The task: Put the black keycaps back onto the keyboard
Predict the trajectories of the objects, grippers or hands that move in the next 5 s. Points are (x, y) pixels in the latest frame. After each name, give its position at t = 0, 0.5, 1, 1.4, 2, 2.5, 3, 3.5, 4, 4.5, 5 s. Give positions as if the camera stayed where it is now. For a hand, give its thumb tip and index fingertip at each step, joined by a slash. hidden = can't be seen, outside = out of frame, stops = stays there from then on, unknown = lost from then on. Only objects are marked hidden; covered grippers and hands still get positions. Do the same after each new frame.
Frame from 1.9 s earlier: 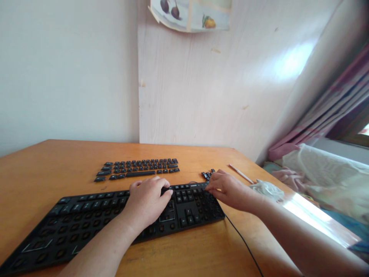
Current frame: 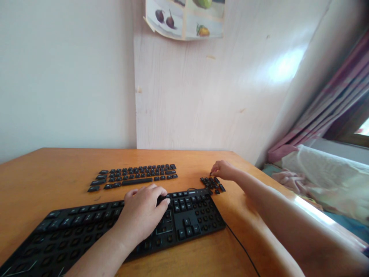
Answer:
black keycap: (211, 175) (210, 188) (207, 193) (208, 194) (207, 194) (209, 195) hidden hidden hidden hidden hidden
left hand: (167, 198)/(167, 198) (168, 199)/(167, 198) (167, 199)/(167, 198) (168, 198)/(167, 198) (168, 199)/(167, 198) (167, 199)/(167, 198) (167, 199)/(166, 197) (169, 194)/(167, 191) (191, 179)/(189, 178) (198, 176)/(201, 177) (199, 179)/(203, 179)
right hand: (214, 175)/(212, 174) (212, 188)/(211, 186) (210, 197)/(209, 197) (210, 198)/(210, 198) (209, 198)/(210, 200) (215, 198)/(211, 201) (218, 190)/(212, 193) (229, 180)/(227, 181) (226, 179)/(226, 179) stops

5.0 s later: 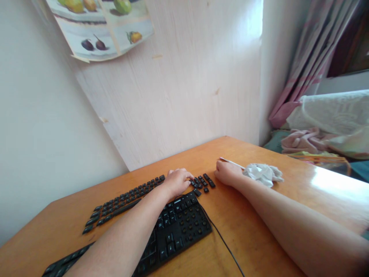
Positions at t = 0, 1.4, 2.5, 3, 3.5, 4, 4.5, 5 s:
black keycap: (193, 182) (179, 194) (180, 211) (181, 214) (180, 215) stops
left hand: (189, 183)/(194, 180) (178, 196)/(178, 196) (180, 216)/(179, 221) (180, 218)/(181, 221) (177, 218)/(181, 218) (177, 219)/(178, 214) (177, 218)/(179, 217) (177, 217)/(179, 219)
right hand: (217, 171)/(219, 171) (218, 171)/(219, 171) (216, 172)/(217, 172) (194, 215)/(186, 218) (195, 220)/(182, 220) (195, 219)/(187, 220) (196, 219)/(183, 221) (197, 220)/(182, 220)

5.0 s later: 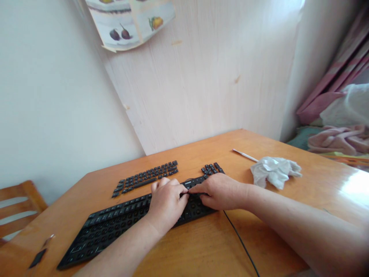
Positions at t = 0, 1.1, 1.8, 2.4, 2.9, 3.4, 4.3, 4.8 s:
left hand: (187, 194)/(188, 196) (189, 201)/(190, 200) (185, 196)/(190, 197) (183, 199)/(191, 198) (194, 171)/(198, 171) (200, 163)/(205, 164) (201, 165)/(207, 166) (205, 164)/(206, 165)
right hand: (204, 198)/(191, 197) (202, 200)/(196, 199) (203, 190)/(201, 193) (230, 173)/(230, 176) (231, 172)/(231, 172) stops

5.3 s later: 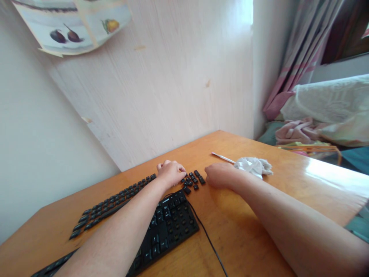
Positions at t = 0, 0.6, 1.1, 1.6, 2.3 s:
black keycap: (186, 175) (184, 172) (172, 198) (175, 209) hidden
left hand: (185, 174)/(185, 175) (184, 174)/(183, 174) (171, 201)/(170, 199) (172, 213)/(172, 211) (174, 216)/(175, 221)

